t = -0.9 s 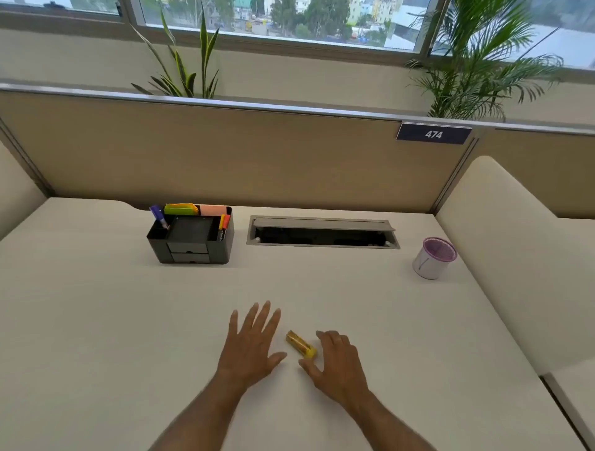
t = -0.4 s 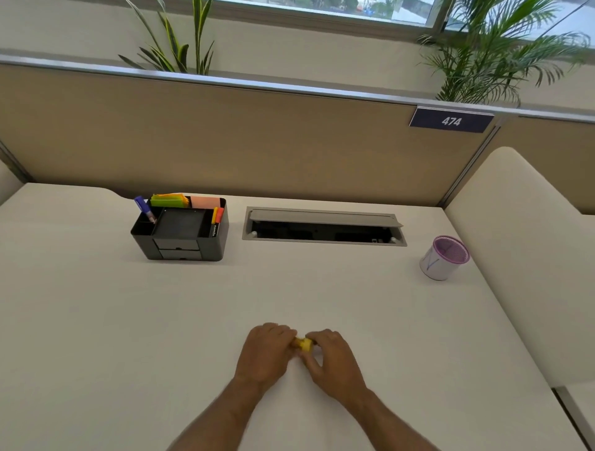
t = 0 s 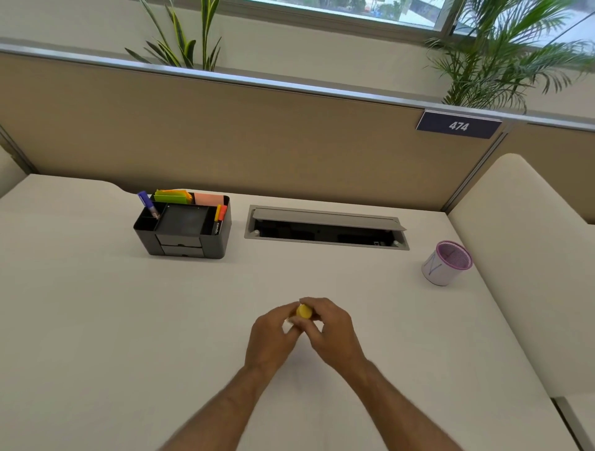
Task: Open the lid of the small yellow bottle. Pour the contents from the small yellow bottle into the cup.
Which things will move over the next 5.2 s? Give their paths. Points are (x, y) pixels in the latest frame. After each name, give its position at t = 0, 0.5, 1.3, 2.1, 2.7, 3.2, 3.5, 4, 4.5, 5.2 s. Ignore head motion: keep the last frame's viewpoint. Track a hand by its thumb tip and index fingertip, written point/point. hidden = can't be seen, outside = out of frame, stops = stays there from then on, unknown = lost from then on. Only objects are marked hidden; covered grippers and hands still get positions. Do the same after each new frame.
small translucent yellow bottle: hidden hidden hidden (279, 305) (290, 306) (351, 284) (426, 263) (465, 251) (464, 253) (462, 244)
yellow bottle lid: (304, 311) (295, 309) (300, 300) (308, 333) (305, 344) stops
left hand: (303, 320)/(302, 302) (294, 318)/(304, 307) (296, 319)/(303, 306) (287, 314)/(282, 296) (300, 315)/(300, 305) (363, 292)/(355, 276) (375, 286)/(362, 265) (381, 302)/(370, 269) stops
right hand: (297, 316)/(298, 303) (283, 313)/(298, 307) (288, 306)/(301, 298) (295, 340)/(309, 333) (288, 333)/(302, 307) (347, 296)/(349, 283) (415, 266)/(426, 257) (467, 257)/(472, 250) (465, 252)/(469, 248) (465, 243)/(477, 232)

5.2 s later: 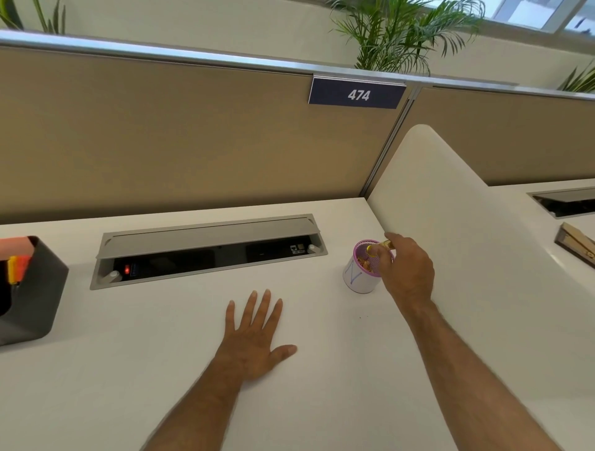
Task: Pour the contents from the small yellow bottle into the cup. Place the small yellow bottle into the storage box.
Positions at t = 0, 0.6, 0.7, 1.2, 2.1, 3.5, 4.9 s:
small translucent yellow bottle: (379, 246) (364, 241) (349, 245) (244, 288) (104, 385) (101, 411) (46, 412)
yellow bottle lid: (197, 431) (197, 431) (197, 431) (197, 431) (189, 420) (141, 365) (93, 365)
left hand: (293, 343)/(277, 297) (293, 341)/(275, 295) (291, 331)/(272, 292) (248, 307)/(241, 281) (116, 407)/(105, 374) (108, 421)/(109, 381) (67, 417)/(58, 375)
right hand: (382, 245)/(394, 229) (375, 237)/(382, 236) (367, 241)/(366, 243) (257, 289)/(235, 303) (183, 438)/(166, 407) (122, 407)/(98, 377) (60, 403)/(51, 376)

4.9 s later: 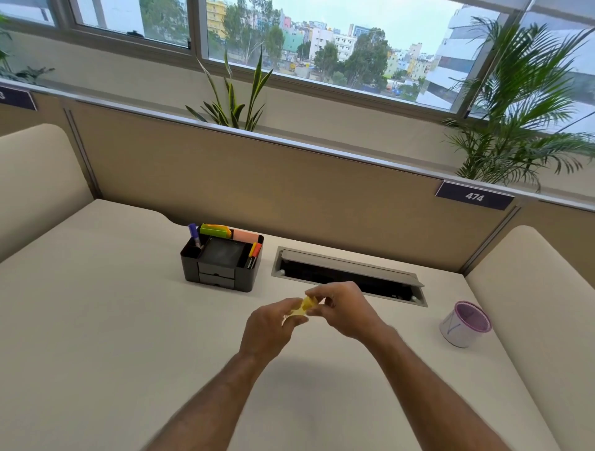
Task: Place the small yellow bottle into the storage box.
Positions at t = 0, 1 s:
small translucent yellow bottle: (298, 311) (199, 239)
yellow bottle lid: (310, 302) (199, 225)
left hand: (307, 316)/(302, 298) (230, 318)/(214, 300)
right hand: (309, 307)/(305, 295) (207, 236)/(202, 227)

